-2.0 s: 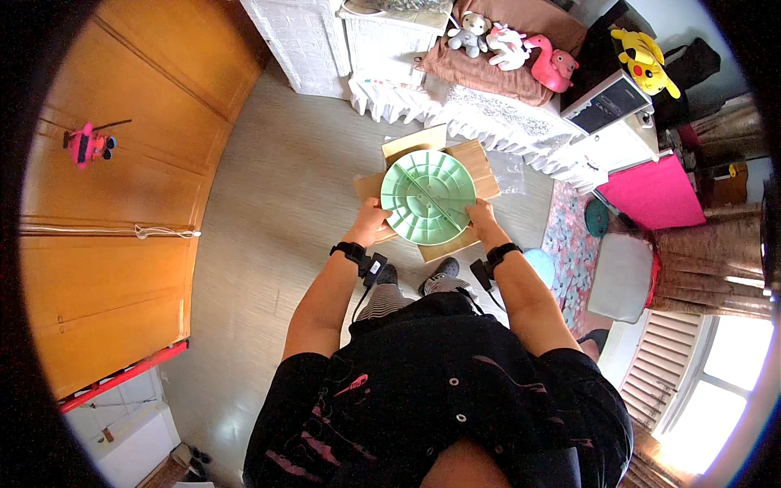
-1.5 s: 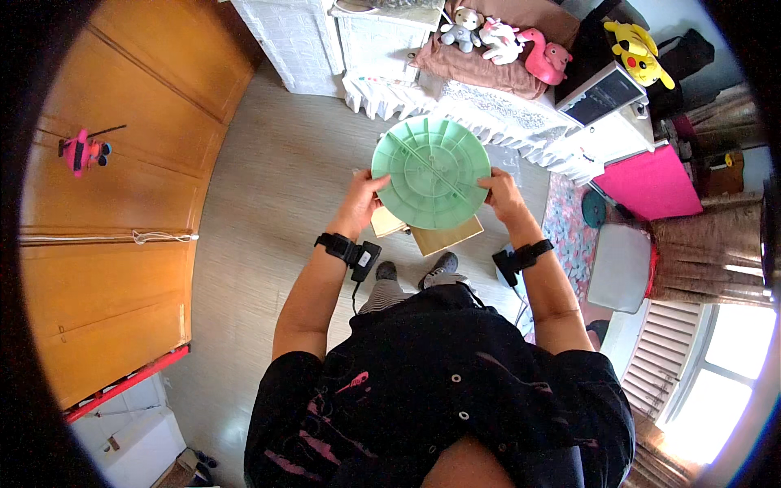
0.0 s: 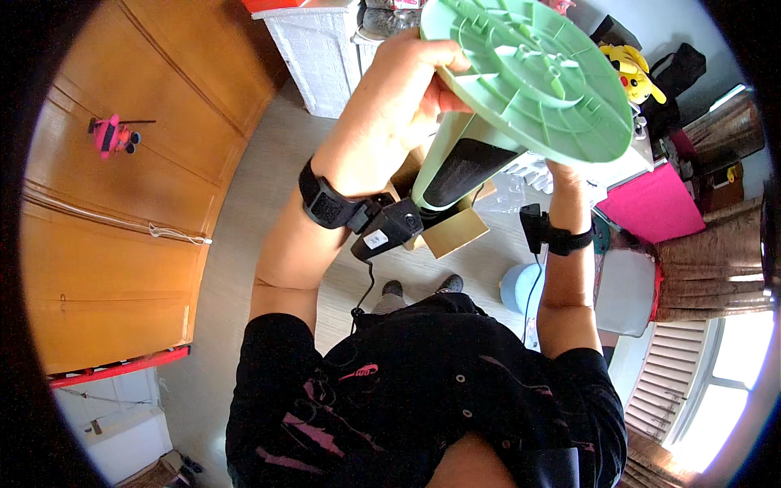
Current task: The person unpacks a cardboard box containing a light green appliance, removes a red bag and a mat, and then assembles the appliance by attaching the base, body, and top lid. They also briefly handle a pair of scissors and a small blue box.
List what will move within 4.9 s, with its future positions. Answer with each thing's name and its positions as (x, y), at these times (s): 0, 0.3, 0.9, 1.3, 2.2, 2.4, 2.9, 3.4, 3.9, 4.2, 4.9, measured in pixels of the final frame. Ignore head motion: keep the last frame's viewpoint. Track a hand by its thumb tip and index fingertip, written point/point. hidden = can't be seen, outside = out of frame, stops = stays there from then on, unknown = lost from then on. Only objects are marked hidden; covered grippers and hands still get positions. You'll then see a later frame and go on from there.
light green tower fan: (482, 146) (487, 125) (585, 134) (667, 175) (570, 176) (558, 176) (526, 186) (510, 193) (504, 193) (526, 204) (532, 202)
long cardboard box: (439, 222) (439, 222) (439, 222) (439, 222) (439, 222) (439, 222) (439, 222) (439, 222) (439, 222) (439, 222) (468, 208)
left hand: (464, 57)/(478, 46) outside unknown
right hand: (548, 114)/(554, 86) (576, 74)/(575, 45) unknown

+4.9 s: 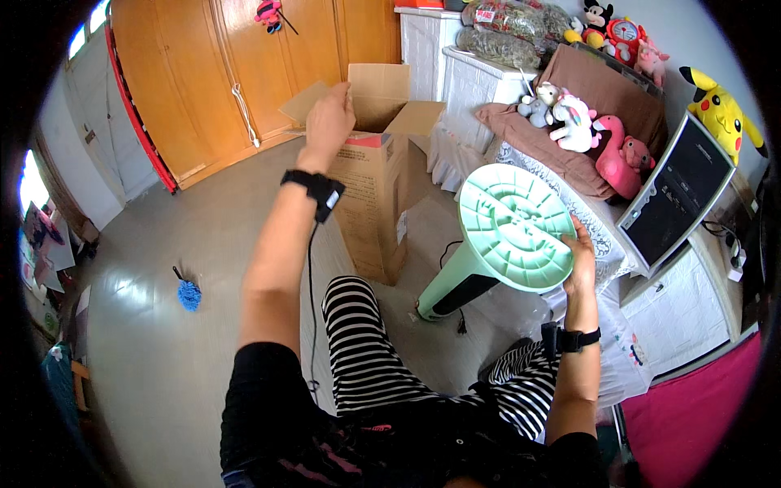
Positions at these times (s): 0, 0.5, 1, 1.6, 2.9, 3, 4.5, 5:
light green tower fan: (486, 259) (494, 265) (503, 268) (507, 264) (474, 255) (474, 256) (496, 269) (496, 273)
long cardboard box: (370, 177) (351, 177) (271, 193) (276, 257) (247, 263) (247, 263) (253, 305) (276, 288)
left hand: (352, 117)/(348, 98) (342, 203)/(338, 186) (280, 243)/(278, 241) (304, 296)/(303, 293) (268, 301)/(263, 296) (269, 301)/(263, 297) (269, 378)/(261, 377) (286, 354)/(297, 361)
right hand: (563, 237)/(565, 217) (579, 251)/(581, 231) (591, 257)/(590, 240) (604, 264)/(604, 249) (577, 213)/(573, 201) (577, 213)/(573, 201) (592, 247)/(581, 231) (588, 263)/(570, 254)

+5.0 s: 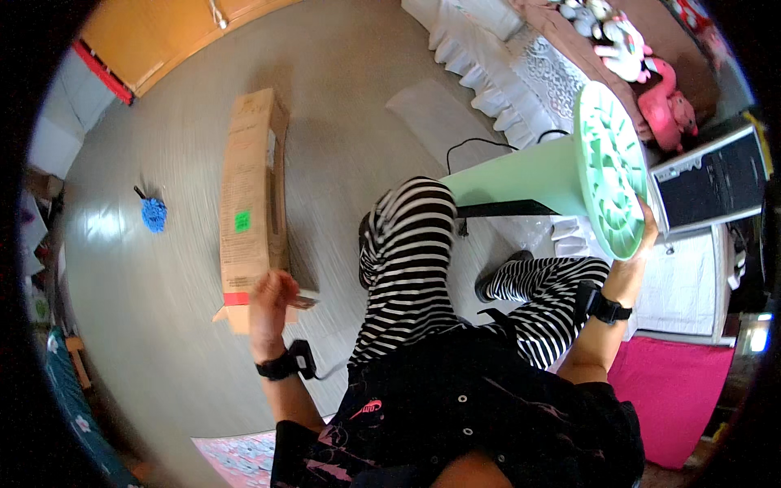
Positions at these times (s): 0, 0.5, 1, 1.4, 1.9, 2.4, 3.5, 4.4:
light green tower fan: (537, 179) (513, 189) (511, 243) (468, 199) (430, 86) (529, 120) (453, 136) (439, 136)
left hand: (273, 273)/(287, 280) (458, 171)/(473, 199) (444, 208)/(471, 210) (411, 170)/(433, 167) (415, 83)/(407, 73) (517, 165)/(486, 87) (441, 177)/(443, 136) (421, 162)/(419, 125)
right hand: (641, 202)/(622, 184) (628, 221)/(608, 208) (632, 266)/(612, 248) (593, 252)/(582, 244) (515, 129)/(515, 89) (521, 168)/(533, 132) (457, 174)/(470, 138) (443, 173)/(457, 127)

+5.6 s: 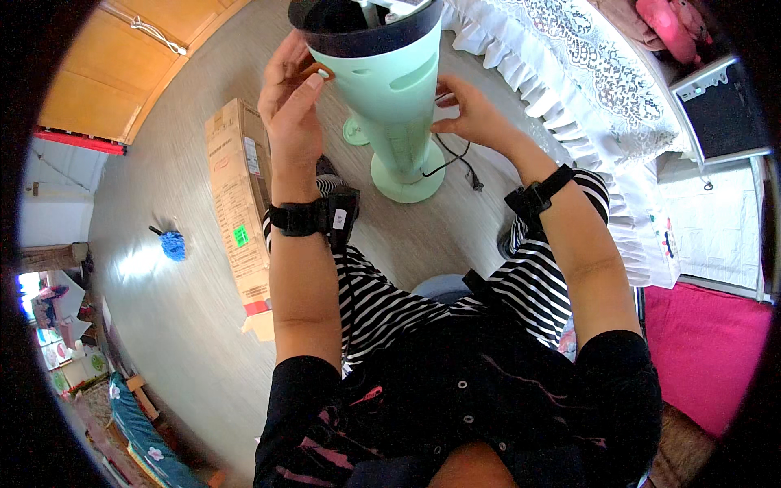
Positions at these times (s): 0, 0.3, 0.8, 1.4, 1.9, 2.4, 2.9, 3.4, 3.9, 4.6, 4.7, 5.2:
light green tower fan: (395, 116) (396, 113) (380, 115) (381, 119) (387, 112) (395, 112) (383, 109) (383, 109) (383, 108) (487, 118) (504, 124) (527, 161)
left hand: (314, 75)/(302, 37) (329, 76)/(322, 57) (338, 93)/(327, 79) (340, 89)/(329, 87) (316, 82)/(307, 95) (302, 79)/(291, 74) outside (119, 474)/outside (77, 193)/(125, 55) (436, 123)/(425, 30) (467, 118)/(458, 30) (498, 176)/(502, 64)
right hand: (432, 130)/(429, 85) (454, 164)/(447, 142) (447, 189)/(439, 163) (455, 196)/(457, 191) (553, 168)/(555, 164) (561, 180)/(559, 170) (547, 179)/(541, 158) (511, 165)/(508, 149) (447, 91)/(464, 3) (488, 149)/(541, 70) (497, 159)/(564, 82) (512, 182)/(581, 107)

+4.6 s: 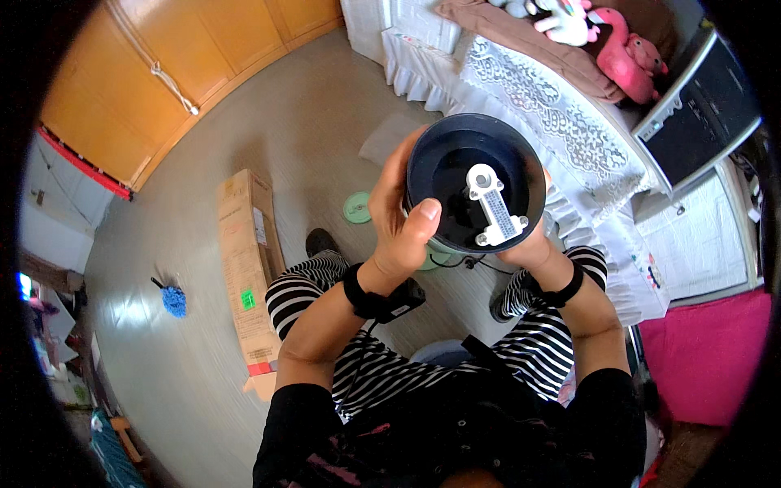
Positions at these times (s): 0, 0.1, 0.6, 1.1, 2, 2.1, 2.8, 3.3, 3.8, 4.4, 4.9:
light green tower fan: (470, 195) (483, 199) (503, 226) (496, 212) (463, 178) (458, 178) (449, 180) (415, 182) (402, 182) (415, 189) (423, 188)
left hand: (432, 204)/(423, 132) (452, 199)/(445, 131) (474, 236)/(477, 156) (470, 226)/(455, 148) (482, 192)/(424, 131) (480, 194)/(422, 133) (472, 192)/(409, 134) (411, 123)/(374, 88) (398, 158)/(367, 105) (394, 165)/(382, 126) (400, 168)/(398, 133)
right hand: (472, 220)/(510, 151) (479, 228)/(527, 159) (491, 244)/(541, 177) (485, 215)/(537, 158) (509, 181)/(519, 139) (507, 181)/(515, 137) (489, 158)/(483, 134) (481, 145)/(467, 118) (429, 169)/(434, 118) (423, 175)/(451, 134) (439, 178)/(461, 130)

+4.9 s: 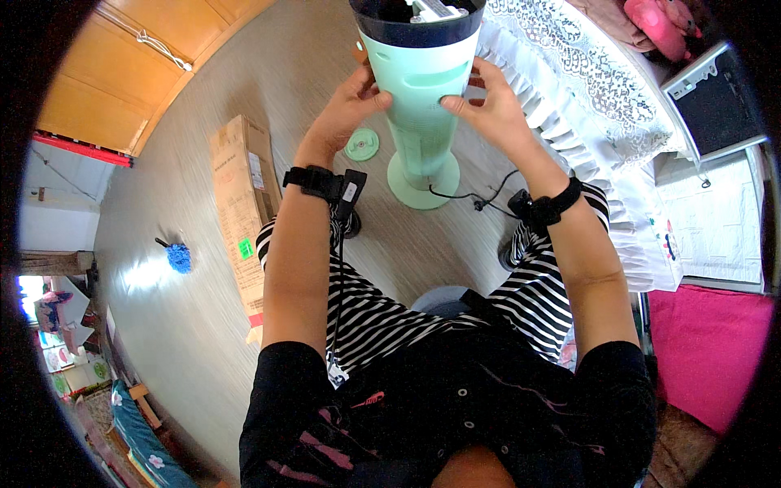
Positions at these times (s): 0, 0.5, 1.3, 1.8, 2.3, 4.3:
light green tower fan: (422, 122) (417, 122) (472, 126) (466, 125) (421, 115) (421, 115)
small round green lid: (361, 144) (361, 144) (362, 145) (364, 170) (317, 110) outside
left hand: (393, 99)/(392, 61) (364, 95)/(364, 79) (376, 162)/(370, 152) (383, 183)/(383, 184) (309, 112)/(306, 117) (401, 7)/outside
right hand: (439, 109)/(465, 57) (443, 116)/(470, 56) (537, 165)/(541, 145) (535, 173)/(538, 152) (510, 146)/(507, 111) outside

